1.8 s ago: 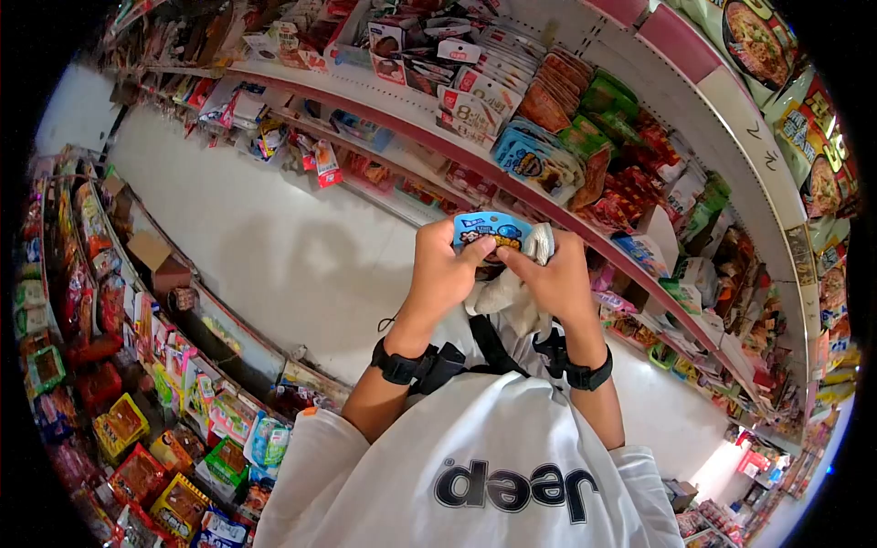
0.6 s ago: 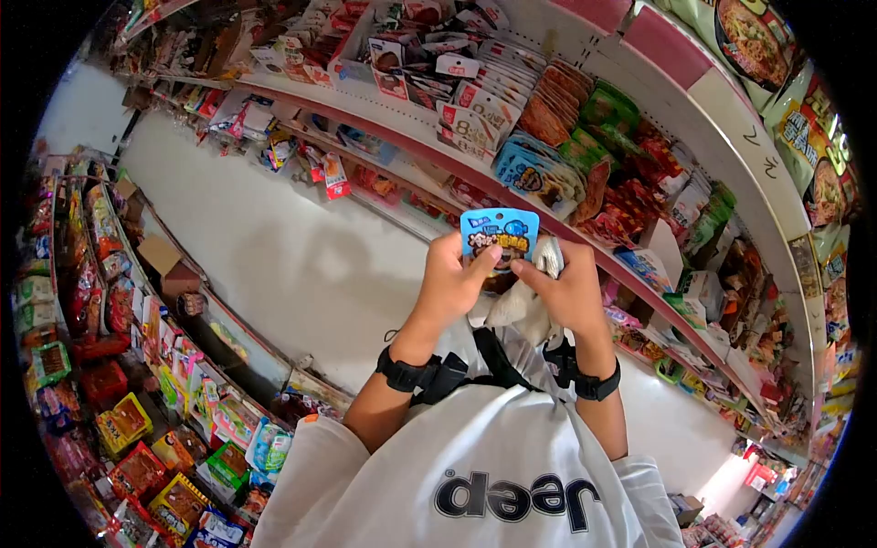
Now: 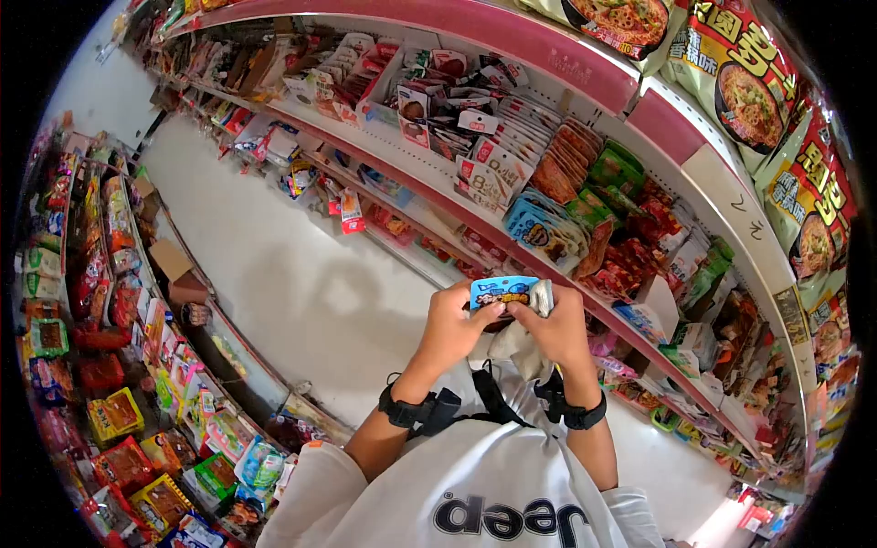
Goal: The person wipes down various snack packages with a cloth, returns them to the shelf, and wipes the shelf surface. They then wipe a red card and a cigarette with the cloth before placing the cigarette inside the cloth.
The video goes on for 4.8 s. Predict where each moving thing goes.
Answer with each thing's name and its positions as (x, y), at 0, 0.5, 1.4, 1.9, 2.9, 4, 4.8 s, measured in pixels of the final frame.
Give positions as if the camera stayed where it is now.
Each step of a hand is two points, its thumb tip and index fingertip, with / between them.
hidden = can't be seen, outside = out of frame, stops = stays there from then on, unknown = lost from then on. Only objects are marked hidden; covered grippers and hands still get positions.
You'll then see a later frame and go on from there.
blue snack packet: (502, 297) (512, 297) (512, 300) (503, 302) (499, 352) (502, 337) (496, 337)
white cloth: (525, 336) (531, 332) (531, 336) (533, 354) (545, 377) (554, 360) (553, 366)
left hand: (498, 304)/(497, 293) (497, 307)/(493, 293) (496, 313)/(498, 302) (493, 303)/(489, 296) (492, 355)/(504, 327) (498, 343)/(508, 330) (496, 342)/(506, 321)
right hand: (513, 306)/(524, 304) (513, 305)/(522, 301) (523, 311)/(539, 314) (517, 335)/(531, 328) (527, 369)/(537, 364) (534, 361)/(546, 354) (532, 364)/(545, 355)

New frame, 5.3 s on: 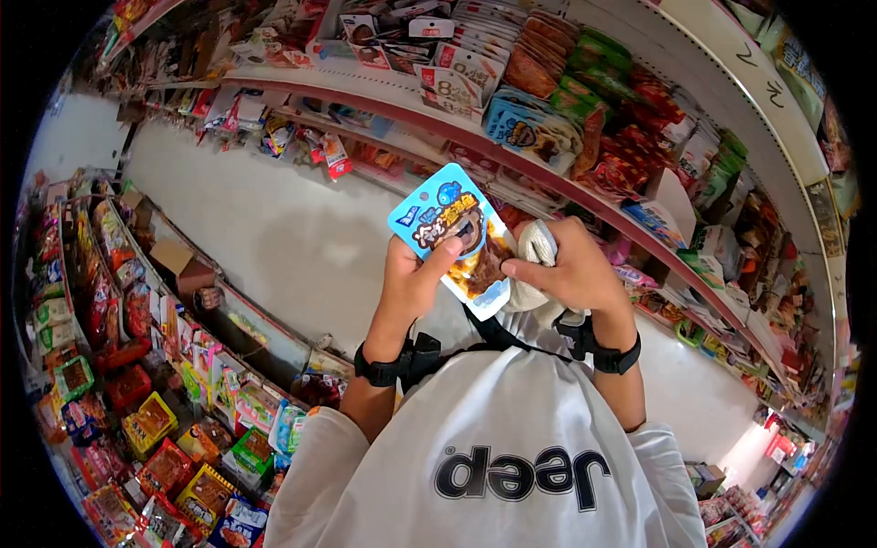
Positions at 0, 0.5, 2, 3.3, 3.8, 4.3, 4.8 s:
blue snack packet: (459, 240) (448, 247) (458, 254) (467, 221) (417, 157) (392, 161) (374, 178)
white cloth: (533, 269) (520, 263) (515, 265) (525, 259) (462, 203) (451, 210) (494, 227)
left hand: (453, 237)/(458, 214) (447, 236)/(448, 212) (469, 238)/(476, 225) (471, 256)/(478, 245) (413, 202)/(444, 190) (381, 190)/(424, 170) (353, 185)/(375, 169)
right hand: (505, 272)/(525, 257) (494, 271)/(520, 259) (483, 250)/(500, 238) (498, 227)/(508, 210) (479, 259)/(449, 243) (473, 266)/(423, 223) (502, 224)/(493, 200)

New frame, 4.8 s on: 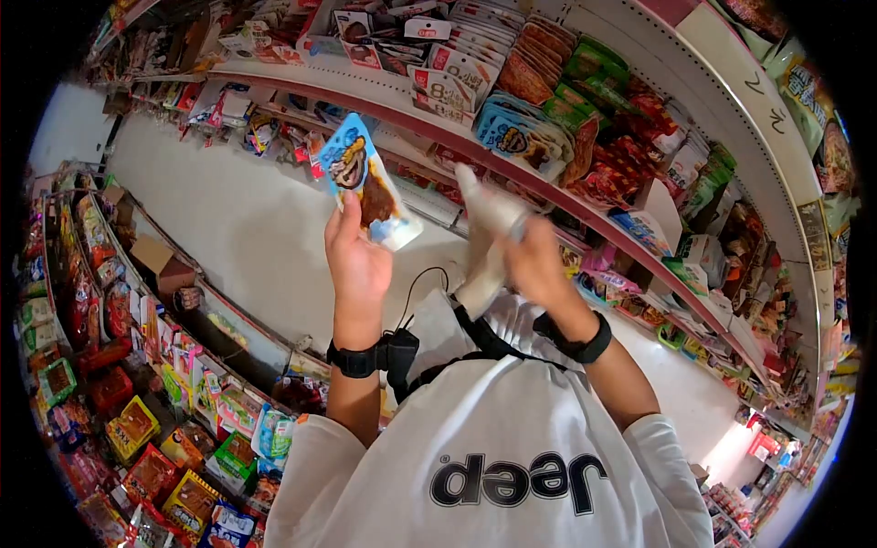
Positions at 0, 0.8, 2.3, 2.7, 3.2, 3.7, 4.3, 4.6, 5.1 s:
blue snack packet: (366, 182) (398, 169) (507, 142) (507, 142) (507, 142) hidden hidden hidden hidden
white cloth: (486, 236) (466, 194) (551, 261) (573, 291) (592, 297) (655, 364) (694, 384) (710, 382) (717, 382)
left hand: (345, 190)/(366, 173) (389, 195)/(440, 172) (507, 174)/(506, 166) outside/(678, 538) (682, 486)/(724, 441) (648, 358)/(639, 352) (692, 388)/(682, 380) (693, 343)/(689, 344) (725, 275)/(718, 261)
right hand: (496, 233)/(487, 209) (449, 254)/(430, 184) (550, 242)/(557, 228) (573, 269)/(581, 259) (586, 303)/(594, 292) (669, 345)/(674, 331) (700, 395)/(693, 371) (713, 391)/(705, 373) (716, 392)/(715, 374)

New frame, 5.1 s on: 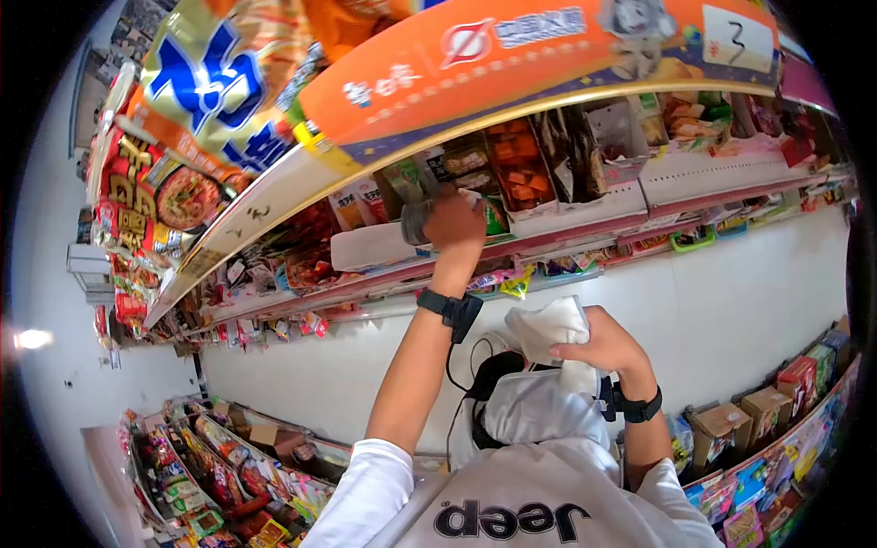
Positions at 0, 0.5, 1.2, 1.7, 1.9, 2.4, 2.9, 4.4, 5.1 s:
white cloth: (555, 337) (565, 311) (472, 274) (384, 316) (377, 332) (362, 323) (415, 307) (386, 384) (361, 352)
white and green snack packet: hidden (493, 204) (426, 291) (358, 320) (333, 332) (342, 339) (360, 318) (320, 381) (342, 334)
left hand: (484, 200)/(460, 203) (507, 211)/(491, 219) (386, 311)/(420, 271) (343, 337)/(377, 298) (305, 344)/(340, 302) (320, 349)/(350, 310) (353, 345)/(383, 291) (300, 399)/(318, 349) (336, 358)/(338, 316)
right hand: (555, 355)/(549, 328) (570, 315)/(566, 297) (471, 317)/(450, 266) (386, 364)/(345, 323) (398, 376)/(353, 339) (359, 364)/(328, 323) (448, 362)/(379, 333) (418, 426)/(366, 408) (368, 386)/(350, 344)

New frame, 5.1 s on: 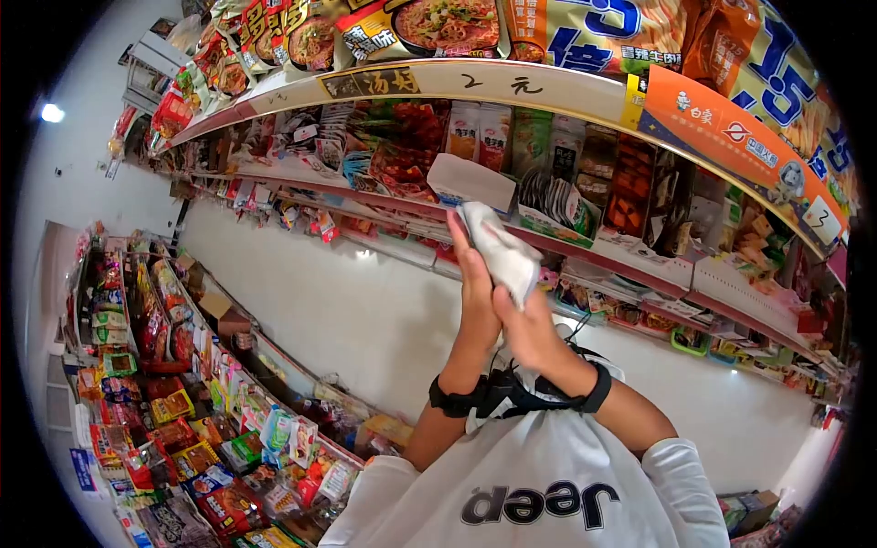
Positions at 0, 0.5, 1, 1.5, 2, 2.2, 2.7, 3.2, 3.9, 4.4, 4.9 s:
white cloth: (502, 255) (497, 257) (591, 305) (636, 318) (631, 312) (627, 310) (604, 306) (573, 290) (612, 270) (572, 278) (626, 338)
white and green snack packet: (469, 233) (461, 218) (545, 226) (566, 197) hidden hidden hidden hidden hidden hidden hidden
left hand: (463, 248)/(461, 216) (446, 236)/(474, 210) (542, 212)/(547, 219) (573, 198)/(569, 195) (572, 221)/(580, 202) (598, 236)/(610, 217) (561, 219)/(560, 191) (550, 217)/(528, 188) (574, 226)/(553, 193) (537, 226)/(515, 190) (584, 179)/(587, 171)
right hand: (495, 288)/(487, 243) (487, 315)/(475, 253) (595, 293)/(592, 293) (646, 302)/(639, 306) (637, 299)/(630, 300) (634, 298)/(628, 299) (604, 280)/(611, 294) (574, 278)/(588, 298) (616, 243)/(616, 242) (573, 263)/(573, 249) (627, 321)/(631, 319)

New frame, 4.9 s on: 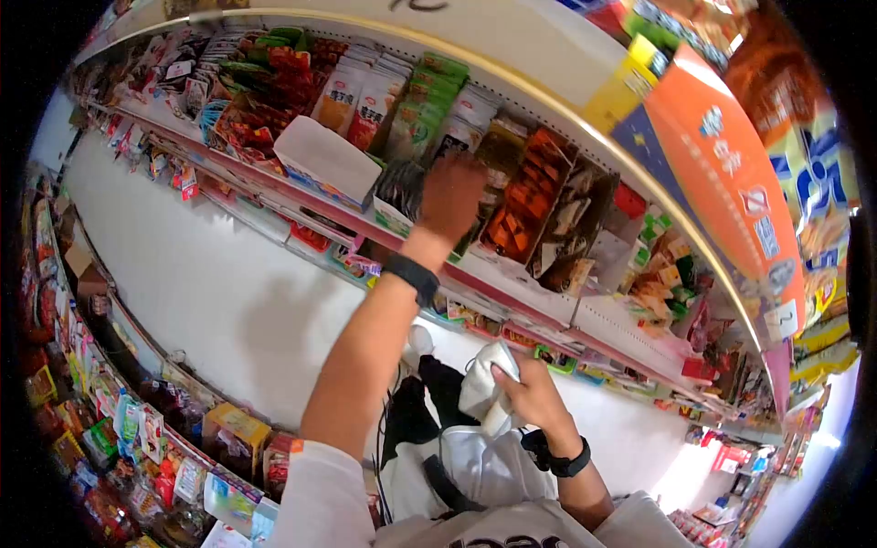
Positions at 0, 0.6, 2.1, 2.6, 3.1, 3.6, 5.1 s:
white cloth: (489, 386) (532, 387) (519, 372) (482, 393) (368, 395) (365, 387) (368, 434)
yellow snack packet: hidden hidden (489, 364) (379, 374) (309, 342) (297, 343) (298, 366)
left hand: (471, 182)/(477, 173) (473, 176)/(485, 167) (481, 326)/(483, 303) (333, 366)/(386, 323) (297, 375)/(329, 336) (289, 373)/(317, 322) (273, 387)/(293, 329)
right hand: (493, 369)/(498, 364) (533, 369)/(536, 369) (512, 367)/(495, 350) (483, 382)/(487, 365) (384, 451)/(324, 404) (371, 443)/(327, 387) (377, 485)/(352, 444)

